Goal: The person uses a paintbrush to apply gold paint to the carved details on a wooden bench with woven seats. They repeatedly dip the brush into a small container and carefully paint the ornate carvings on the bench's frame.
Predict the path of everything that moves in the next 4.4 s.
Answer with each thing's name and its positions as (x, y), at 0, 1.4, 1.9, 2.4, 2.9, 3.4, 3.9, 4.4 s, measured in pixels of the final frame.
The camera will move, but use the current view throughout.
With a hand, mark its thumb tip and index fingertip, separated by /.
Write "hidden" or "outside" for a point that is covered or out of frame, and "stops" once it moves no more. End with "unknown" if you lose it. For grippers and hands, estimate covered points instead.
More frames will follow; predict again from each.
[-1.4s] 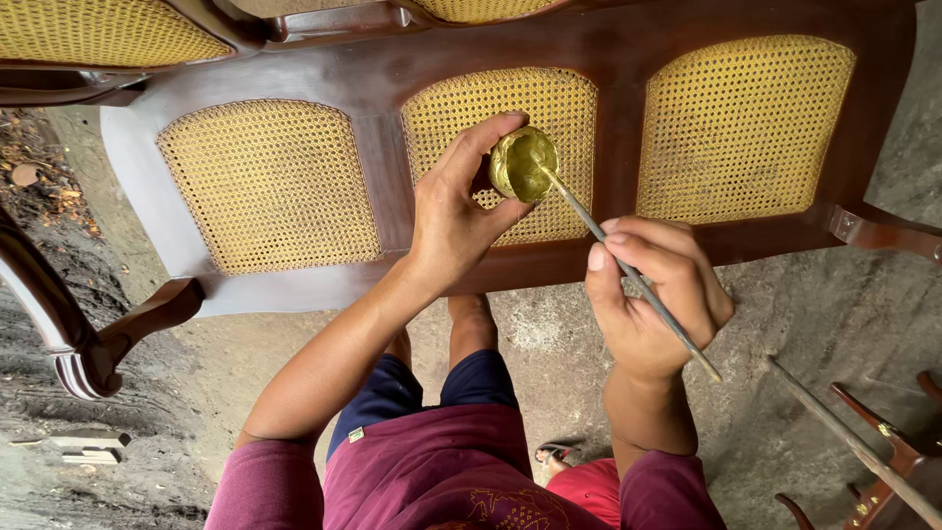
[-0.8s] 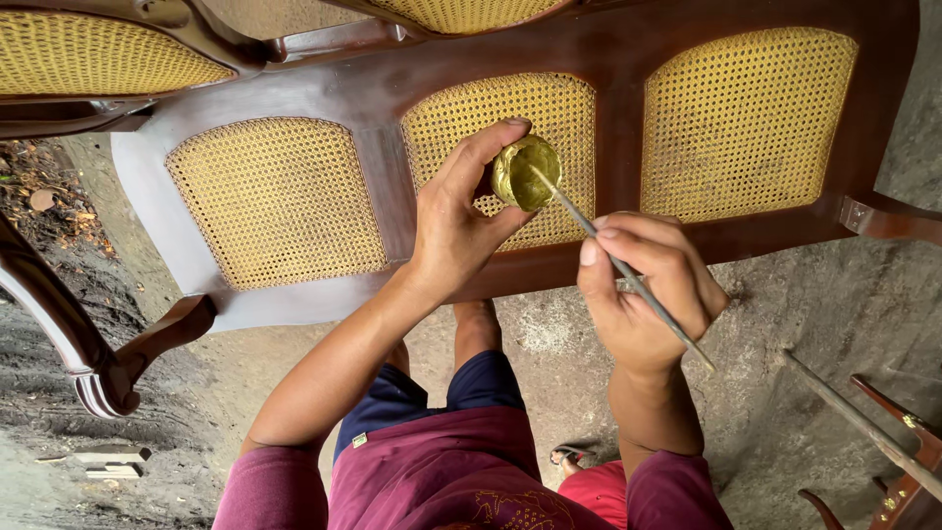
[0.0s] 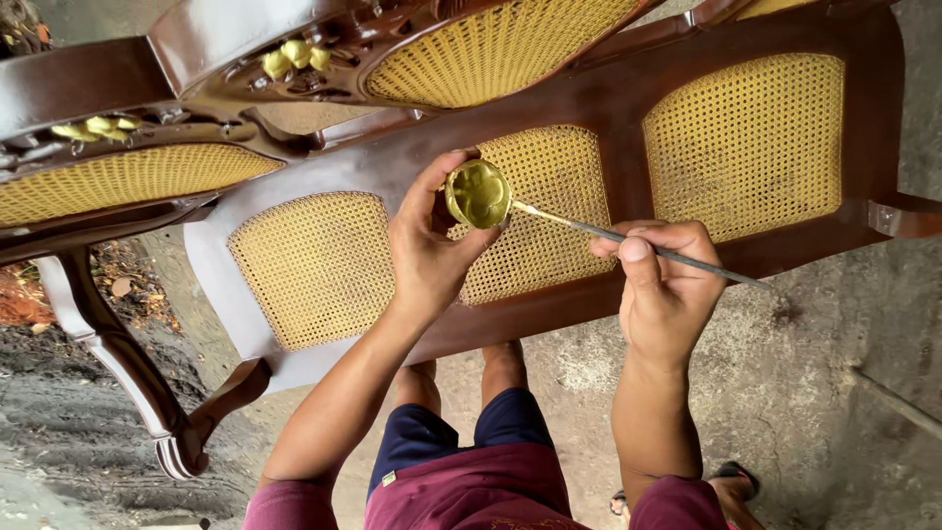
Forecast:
small gold paint container: (478, 194) (394, 215) (377, 226) (368, 231) (369, 235) stops
thin gray paintbrush: (630, 241) (555, 139) (532, 137) (500, 128) (498, 131) (497, 132) (506, 131) (506, 128)
left hand: (501, 218)/(465, 150) (418, 240)/(379, 178) (403, 249)/(365, 189) (394, 254)/(358, 195) (393, 258)/(359, 199) stops
right hand: (633, 242)/(642, 237) (544, 135)/(563, 134) (526, 132)/(541, 132) (498, 136)/(512, 136) (496, 136)/(504, 139) (494, 133)/(503, 136) (501, 133)/(513, 135) (502, 129)/(515, 130)

